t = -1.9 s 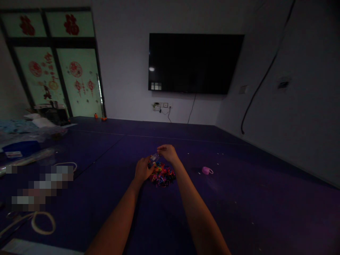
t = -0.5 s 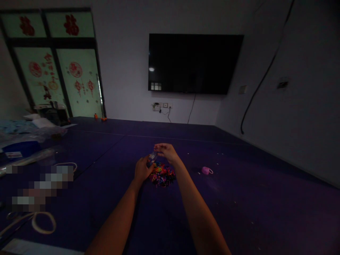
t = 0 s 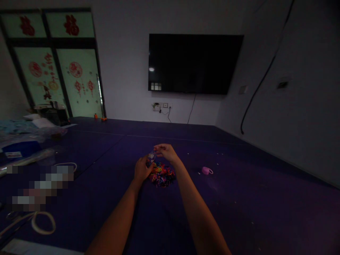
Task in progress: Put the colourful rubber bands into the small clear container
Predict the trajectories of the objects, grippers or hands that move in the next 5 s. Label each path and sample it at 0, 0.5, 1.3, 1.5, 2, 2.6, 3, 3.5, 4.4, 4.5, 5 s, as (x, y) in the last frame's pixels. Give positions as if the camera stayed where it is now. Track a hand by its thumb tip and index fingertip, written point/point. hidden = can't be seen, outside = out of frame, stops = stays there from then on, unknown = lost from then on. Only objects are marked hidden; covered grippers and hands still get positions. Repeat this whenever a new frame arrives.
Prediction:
small clear container: (150, 158) (150, 158) (144, 155) (145, 155) (147, 156) (151, 159) stops
left hand: (152, 164)/(150, 156) (152, 164)/(150, 156) (147, 159)/(144, 156) (147, 159)/(144, 156) (148, 161)/(146, 156) (149, 164)/(149, 157) (152, 166)/(152, 157) stops
right hand: (155, 148)/(154, 149) (155, 149)/(151, 149) (161, 179)/(155, 175) (160, 178)/(156, 174) (161, 171)/(157, 169) (161, 155)/(159, 154) (160, 158)/(157, 156) stops

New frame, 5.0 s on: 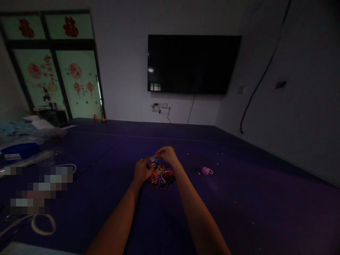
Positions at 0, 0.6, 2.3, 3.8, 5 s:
small clear container: (152, 160) (152, 159) (142, 155) (151, 159) (153, 160)
left hand: (151, 166)/(151, 158) (151, 166)/(150, 158) (146, 159)/(143, 156) (149, 165)/(149, 158) (150, 166)/(150, 158)

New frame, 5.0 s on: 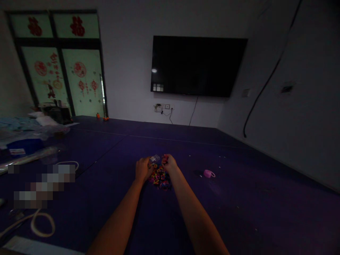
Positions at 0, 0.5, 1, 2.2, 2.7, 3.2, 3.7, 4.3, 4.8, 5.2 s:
right hand: (164, 151)/(161, 154) (167, 152)/(168, 155) (175, 150)/(171, 156) (167, 149)/(165, 148) (171, 147)/(165, 152) (168, 146)/(162, 150) (170, 145)/(165, 149) (173, 144)/(159, 146) (158, 147)/(151, 154) (164, 145)/(151, 152)

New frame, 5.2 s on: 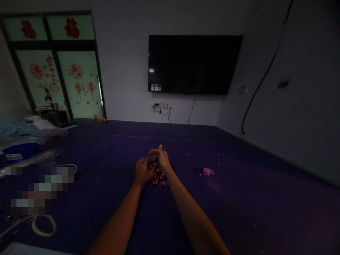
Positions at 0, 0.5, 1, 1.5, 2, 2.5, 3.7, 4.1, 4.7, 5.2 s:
small clear container: (152, 161) (146, 158) (140, 154) (141, 153) (141, 153) (141, 154) (139, 153) (139, 153) (142, 154) (144, 155)
bunch of colourful rubber bands: (160, 178) (160, 178) (160, 178) (156, 175) (156, 175) (155, 176) (151, 177) (152, 175) (152, 175) (155, 165)
right hand: (162, 144)/(150, 152) (169, 142)/(164, 146) (173, 166)/(175, 163) (163, 169)/(168, 163) (163, 156)/(160, 157) (158, 160)/(151, 166) (148, 185)/(147, 168) (150, 179)/(147, 173) (152, 170)/(151, 173) (156, 151)/(156, 159)

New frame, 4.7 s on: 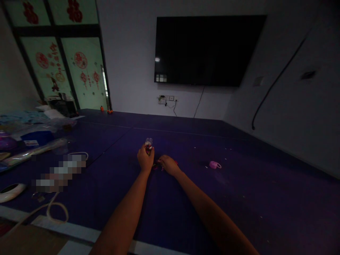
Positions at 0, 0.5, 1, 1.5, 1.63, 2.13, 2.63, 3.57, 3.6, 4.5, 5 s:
small clear container: (149, 145) (150, 146) (153, 148) (158, 152) stops
bunch of colourful rubber bands: (159, 166) (162, 157) (164, 155) (169, 150) (169, 150) (168, 150) (166, 151) (165, 150) stops
left hand: (153, 148)/(147, 144) (151, 151)/(147, 145) (153, 153)/(150, 147) (156, 156)/(156, 152) stops
right hand: (158, 160)/(157, 163) (163, 143)/(163, 150) (167, 143)/(168, 148) (175, 141)/(175, 146) (176, 141)/(175, 147) (173, 142)/(172, 147) (170, 143)/(169, 147) (169, 146)/(167, 147) (169, 146)/(167, 146) (167, 144)/(165, 145) (168, 142)/(164, 145)

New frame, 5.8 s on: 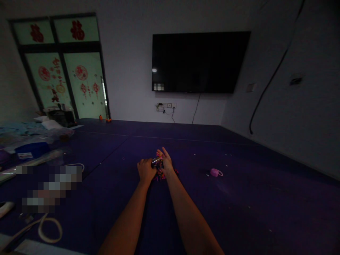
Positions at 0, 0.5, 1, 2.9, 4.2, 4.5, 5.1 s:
small clear container: (156, 162) (157, 163) (157, 164) (157, 163) (157, 163) (156, 163) (151, 157)
right hand: (160, 154)/(162, 148) (162, 151)/(160, 151) (164, 150)/(160, 154) (162, 153)/(158, 153) (164, 152)/(162, 149) (169, 150)/(160, 151) (167, 153)/(159, 159)

